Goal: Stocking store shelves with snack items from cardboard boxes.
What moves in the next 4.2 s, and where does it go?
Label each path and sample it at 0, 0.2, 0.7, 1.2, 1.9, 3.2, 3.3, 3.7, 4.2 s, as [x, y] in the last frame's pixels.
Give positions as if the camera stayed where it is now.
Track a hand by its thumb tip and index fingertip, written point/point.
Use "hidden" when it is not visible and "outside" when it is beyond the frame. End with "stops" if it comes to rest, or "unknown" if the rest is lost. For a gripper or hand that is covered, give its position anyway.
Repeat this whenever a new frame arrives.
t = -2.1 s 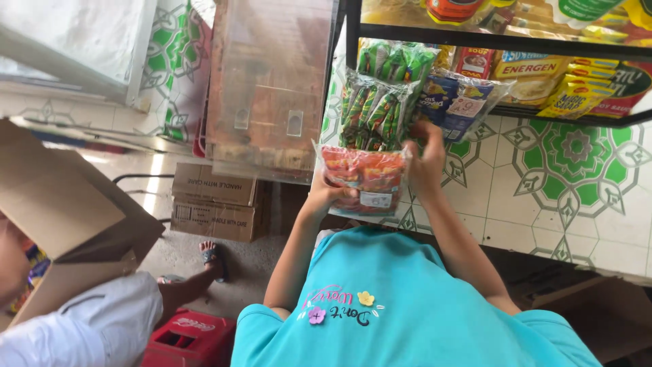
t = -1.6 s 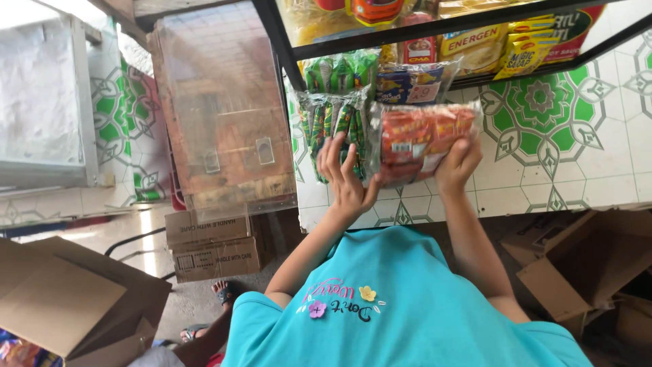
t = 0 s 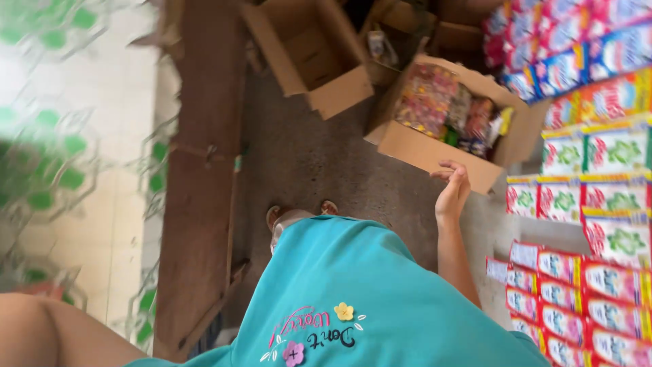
blue Dragon Sid snack multipack: [476, 147] [476, 147] [476, 147] [476, 147] [476, 147] [415, 126] [416, 131] [401, 169] [389, 133]
red and white snack multipack: [479, 117] [479, 117] [479, 117] [479, 117] [479, 117] [479, 117] [479, 117] [460, 75] [478, 85]
left hand: [116, 291]/[123, 278] [149, 228]/[160, 217] [294, 103]/[312, 101] outside [538, 90]/[533, 89] [487, 51]/[476, 50] [488, 54]/[476, 56] [470, 88]/[458, 100] [453, 70]/[446, 72]
right hand: [463, 168]/[445, 162] [500, 169]/[479, 164] [546, 104]/[521, 106] [529, 77]/[508, 83] [473, 103]/[478, 104] [495, 45]/[473, 61] [478, 56]/[457, 72] [451, 87]/[462, 94] [492, 108]/[486, 101]

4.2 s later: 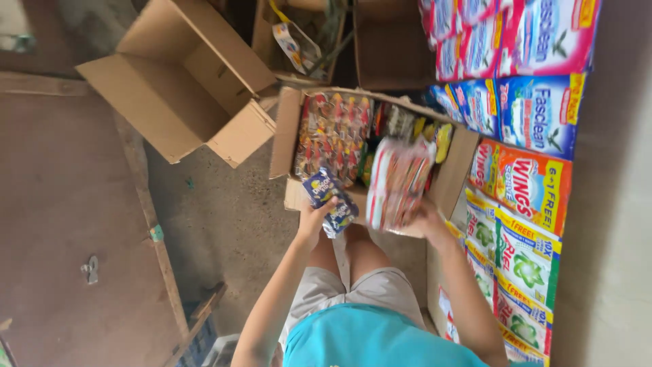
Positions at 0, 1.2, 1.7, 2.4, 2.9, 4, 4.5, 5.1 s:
blue Dragon Sid snack multipack: [331, 201] [176, 316] [114, 333] outside outside outside outside outside
red and white snack multipack: [400, 183] [173, 348] outside outside outside outside outside outside
left hand: [335, 198]/[333, 194] outside outside outside outside outside outside outside
right hand: [407, 220]/[404, 208] [152, 361]/[148, 342] outside outside outside outside outside outside

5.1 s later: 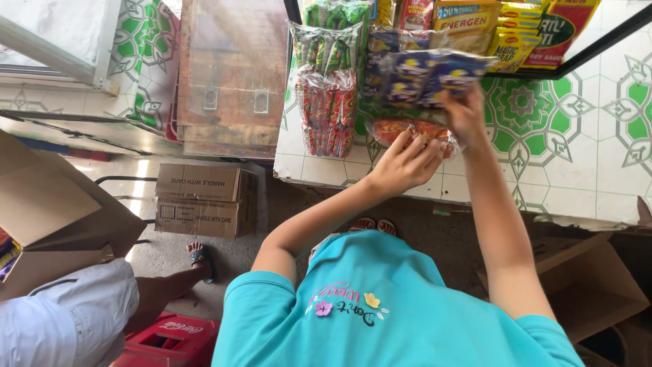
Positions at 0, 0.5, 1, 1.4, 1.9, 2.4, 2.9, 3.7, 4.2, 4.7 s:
orange snack multipack: [412, 136] [417, 99] [406, 95] [408, 93] [425, 126] stops
blue Dragon Sid snack multipack: [433, 80] [415, 54] [415, 54] [415, 54] [415, 54] hidden hidden hidden hidden hidden
red and white snack multipack: [327, 113] [327, 113] [344, 93] [344, 93] [374, 135] stops
left hand: [433, 156]/[439, 144] [422, 109]/[431, 81] [389, 141]/[377, 113] [375, 139]/[370, 118] [478, 233]/[487, 215] outside outside outside outside outside
right hand: [443, 90]/[450, 73] [461, 88]/[444, 95] [410, 109]/[453, 77] [395, 116]/[458, 86] [527, 267]/[562, 267] outside outside outside outside outside

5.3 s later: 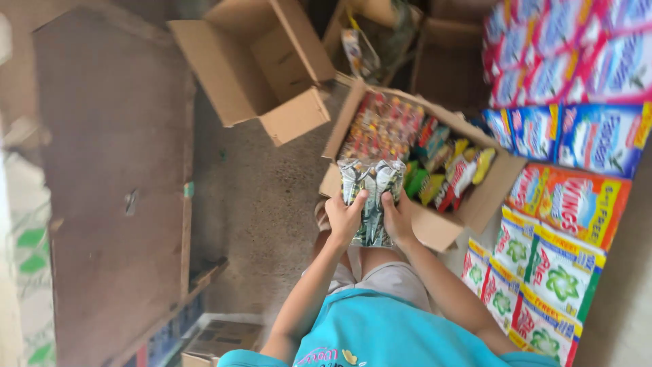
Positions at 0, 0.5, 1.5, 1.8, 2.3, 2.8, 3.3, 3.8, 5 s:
silver and dark green snack multipack: [371, 199] [263, 229] [69, 312] [15, 316] [28, 300] [13, 336] stops
large clear bag of red and yellow snacks: [381, 127] [381, 127] [381, 127] [381, 127] [381, 127] [381, 127] [381, 127] [381, 127] [392, 95]
left hand: [367, 191]/[357, 192] [237, 281]/[211, 253] outside outside outside outside [141, 253]/[63, 271] [289, 195]/[256, 163] [331, 198]/[324, 184]
right hand: [385, 193]/[383, 180] [241, 260]/[238, 237] [81, 353]/[42, 344] [68, 309]/[52, 291] [88, 304]/[77, 291] [103, 284]/[102, 266] [169, 268]/[171, 246] [308, 186]/[316, 173] [392, 125]/[396, 127]

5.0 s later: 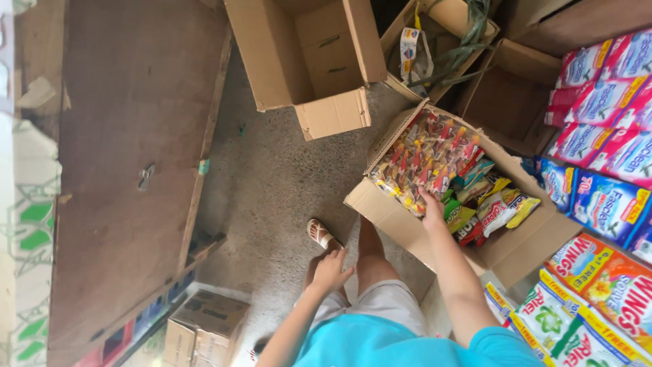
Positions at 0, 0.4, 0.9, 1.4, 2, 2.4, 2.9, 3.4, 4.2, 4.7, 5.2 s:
large clear bag of red and yellow snacks: [425, 159] [422, 190] [358, 181] outside outside outside outside outside stops
left hand: [352, 269]/[345, 249] [352, 253]/[344, 230] [259, 297]/[277, 242] outside outside outside outside [103, 240]/[54, 223] [290, 264]/[293, 243] [321, 240]/[328, 217] [304, 228]/[297, 200]
right hand: [420, 188]/[421, 187] [439, 225]/[428, 217] [379, 258]/[380, 234] [102, 271]/[94, 250] [147, 264]/[148, 249] [163, 261]/[166, 242] [191, 270]/[193, 252] [223, 268]/[225, 251] [348, 265]/[357, 251] [354, 269]/[372, 244] [357, 269]/[375, 247]

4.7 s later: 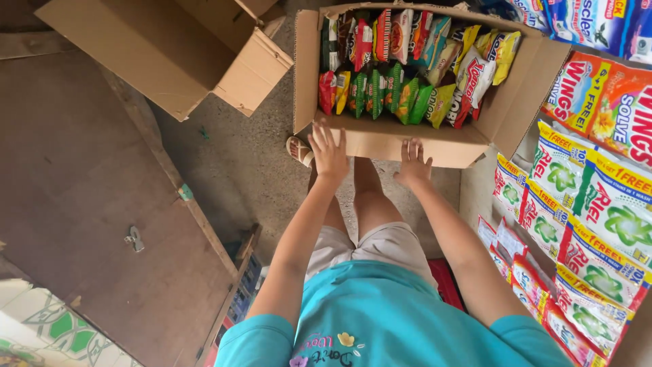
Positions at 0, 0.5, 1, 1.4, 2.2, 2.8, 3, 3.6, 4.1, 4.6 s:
bunch of green chip bags: [410, 100] [410, 100] [410, 100] [410, 100] [378, 92] [385, 90] [391, 123] outside outside outside
left hand: [346, 157]/[343, 128] [323, 153]/[303, 126] [347, 177]/[338, 176] [321, 196]/[316, 189] [334, 182]/[331, 176] [330, 180]/[327, 171] [338, 170]/[324, 144] [358, 297]/[379, 252] [309, 288]/[312, 263] [195, 312]/[203, 283]
right hand: [395, 175]/[406, 140] [399, 174]/[411, 141] [408, 142]/[409, 134] [391, 121]/[422, 100] [355, 101]/[372, 73] [408, 99]/[418, 96] [418, 123]/[431, 120] [368, 322]/[352, 318] [354, 287]/[342, 245] [243, 285]/[237, 258]

